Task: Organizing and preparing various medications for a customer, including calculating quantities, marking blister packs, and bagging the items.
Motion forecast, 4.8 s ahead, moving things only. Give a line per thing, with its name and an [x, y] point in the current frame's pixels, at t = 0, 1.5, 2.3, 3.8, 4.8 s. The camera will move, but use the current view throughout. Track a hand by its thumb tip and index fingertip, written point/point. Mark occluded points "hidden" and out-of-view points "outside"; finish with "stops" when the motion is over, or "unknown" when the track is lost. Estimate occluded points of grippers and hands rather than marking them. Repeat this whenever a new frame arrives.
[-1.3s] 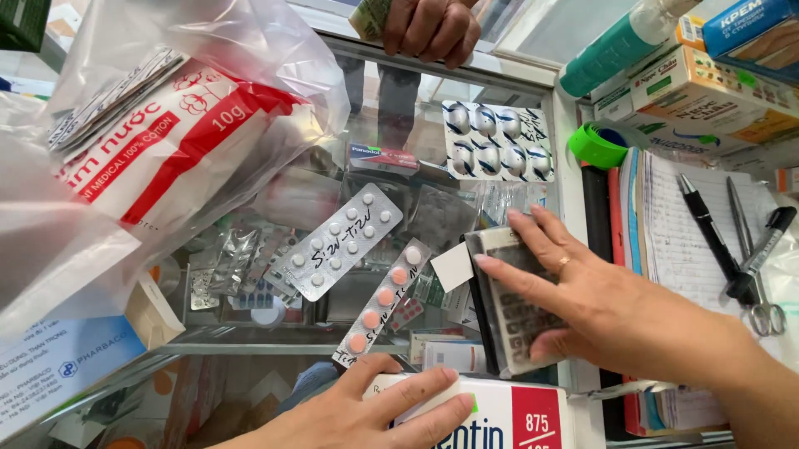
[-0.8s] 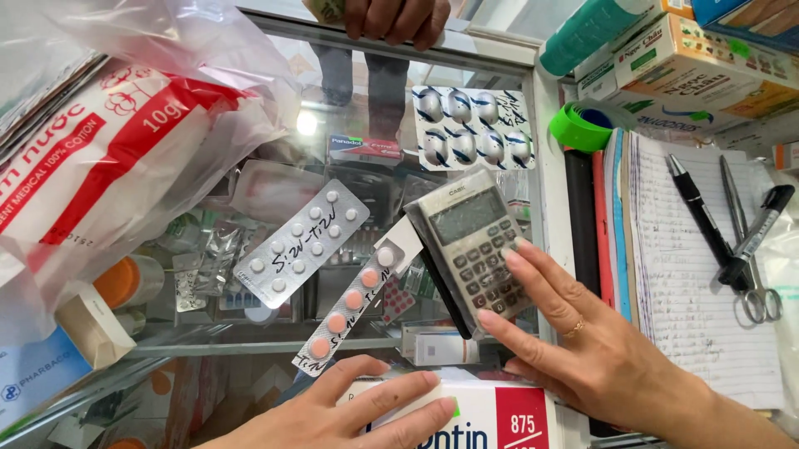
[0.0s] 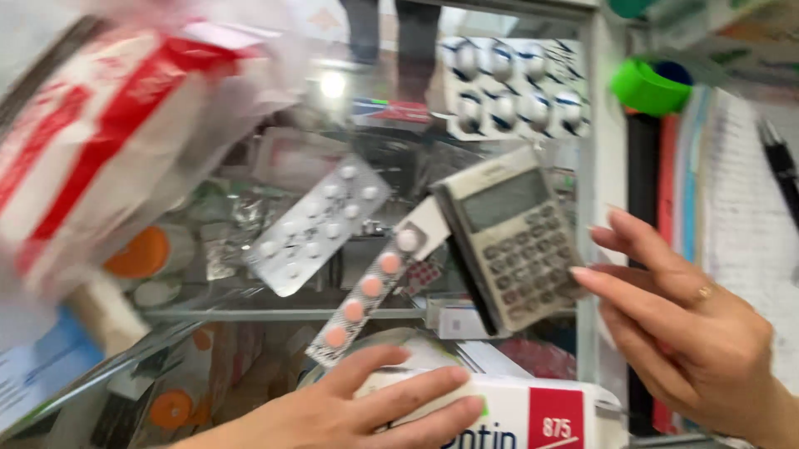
clear plastic bag with red-and-white cotton pack: [125, 137] [125, 137] outside [132, 112] [132, 112]
left hand: outside/[468, 430] [404, 447]/[470, 418] [57, 208]/outside unknown
right hand: [610, 309]/[590, 275] [597, 324]/[577, 278] [605, 316]/[599, 261] [595, 312]/[591, 247] [579, 292]/[572, 240]

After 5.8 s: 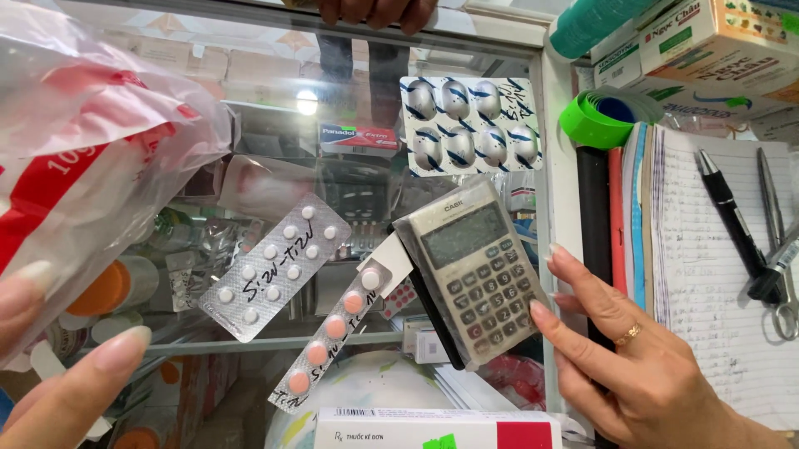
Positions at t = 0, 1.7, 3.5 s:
right hand: [563, 347]/[540, 309] [555, 366]/[523, 327] [559, 348]/[529, 310]

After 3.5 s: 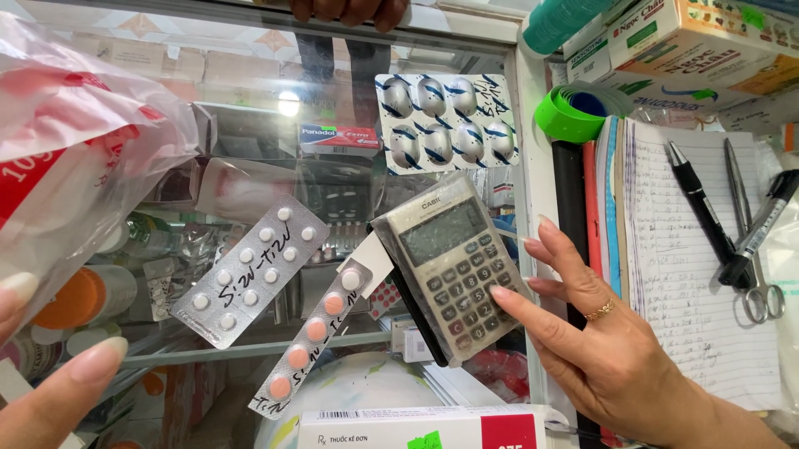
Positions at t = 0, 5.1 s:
right hand: [535, 332]/[504, 295] [522, 358]/[501, 315]

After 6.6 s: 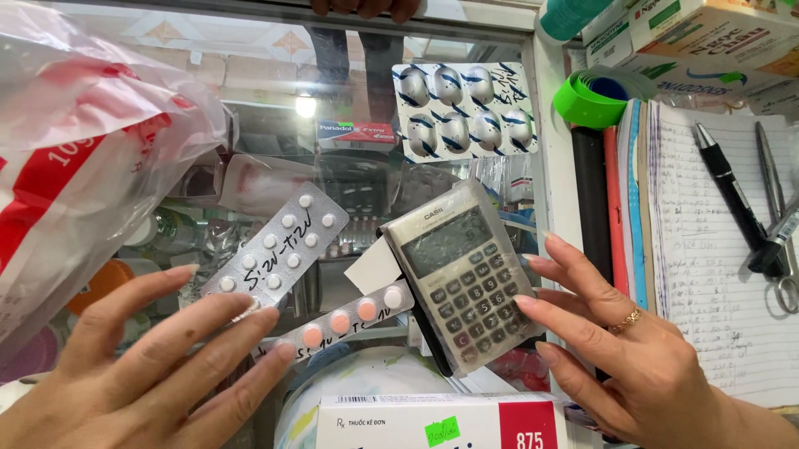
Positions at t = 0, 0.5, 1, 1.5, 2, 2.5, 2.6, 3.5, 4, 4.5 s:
left hand: [242, 388]/[282, 343] [253, 407]/[291, 345] [218, 370]/[253, 336] [221, 377]/[250, 326] [222, 373]/[250, 329] [218, 381]/[248, 327] [217, 380]/[248, 328] [199, 367]/[228, 321] [171, 364]/[194, 314] [192, 363]/[212, 312]
right hand: [547, 345]/[527, 300] [558, 334]/[534, 296] [550, 334]/[521, 305] [548, 332]/[519, 302] [523, 373]/[496, 340] [532, 355]/[511, 309] [534, 347]/[514, 301] [543, 354]/[523, 314] [551, 352]/[534, 314] [545, 354]/[534, 297]

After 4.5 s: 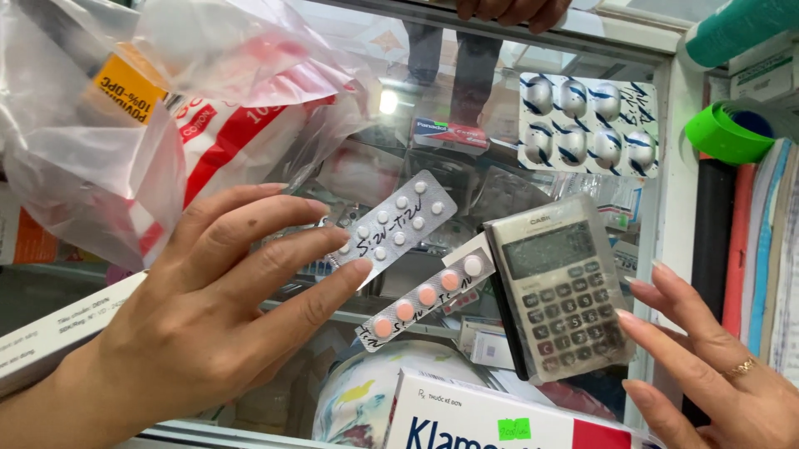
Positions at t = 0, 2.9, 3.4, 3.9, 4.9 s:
clear plastic bag with red-and-white cotton pack: [187, 118] [187, 118] [187, 118] [228, 98] [328, 66]
blister pack of small white pills: [391, 228] [391, 228] [391, 228] [391, 228] [310, 286]
blister strip of orange pills: [424, 299] [424, 299] [424, 299] [424, 299] [332, 304]
right hand: [629, 381]/[628, 320] [619, 395]/[608, 354] [600, 417]/[616, 309] [645, 378]/[652, 287] [425, 263]/[437, 230]

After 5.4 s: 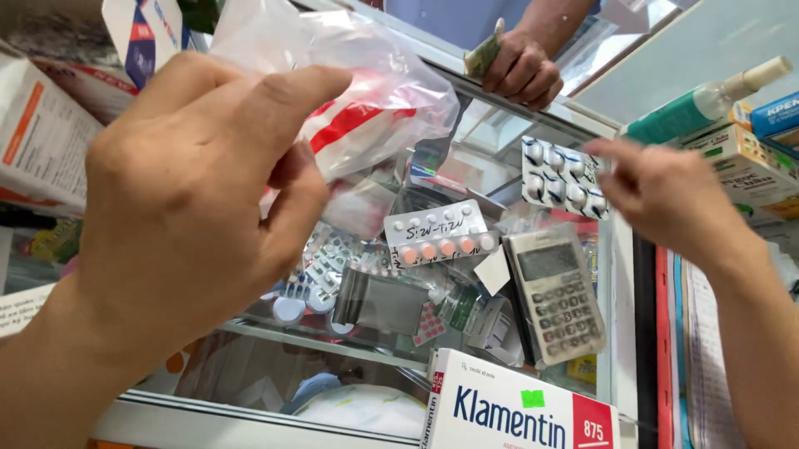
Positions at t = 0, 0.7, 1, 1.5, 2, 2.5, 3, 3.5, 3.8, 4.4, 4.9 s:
clear plastic bag with red-and-white cotton pack: [343, 100] [360, 90] [350, 100] [330, 91] [350, 109] [398, 120] [403, 113] [403, 114] [410, 116] [408, 115] [420, 116]
blister pack of small white pills: [434, 226] [445, 226] [468, 220] [341, 58] [408, 91] stops
blister strip of orange pills: [443, 251] [440, 251] [410, 254] hidden hidden hidden hidden hidden hidden hidden hidden
silver blister pack of large tablets with blue marks: [564, 178] [564, 178] [564, 178] [564, 178] [564, 178] [564, 178] [564, 178] [565, 174] [566, 175] [567, 161] hidden
left hand: [307, 142]/[338, 69] [308, 138]/[319, 67] [280, 166]/[289, 88] [189, 137]/[198, 27] [194, 127]/[243, 84] [298, 144]/[342, 102] [288, 135]/[328, 103] [284, 135]/[339, 96] [296, 130]/[348, 97] [266, 144]/[335, 99] [261, 160]/[284, 124]
right hand: [593, 172]/[595, 151] [472, 264]/[466, 211] [482, 232]/[463, 198] [389, 50]/[384, 37] [416, 79]/[422, 32] [593, 203]/[593, 149] [587, 219]/[562, 124] [588, 191]/[556, 121] [584, 221]/[554, 121] [596, 206]/[558, 122] unknown

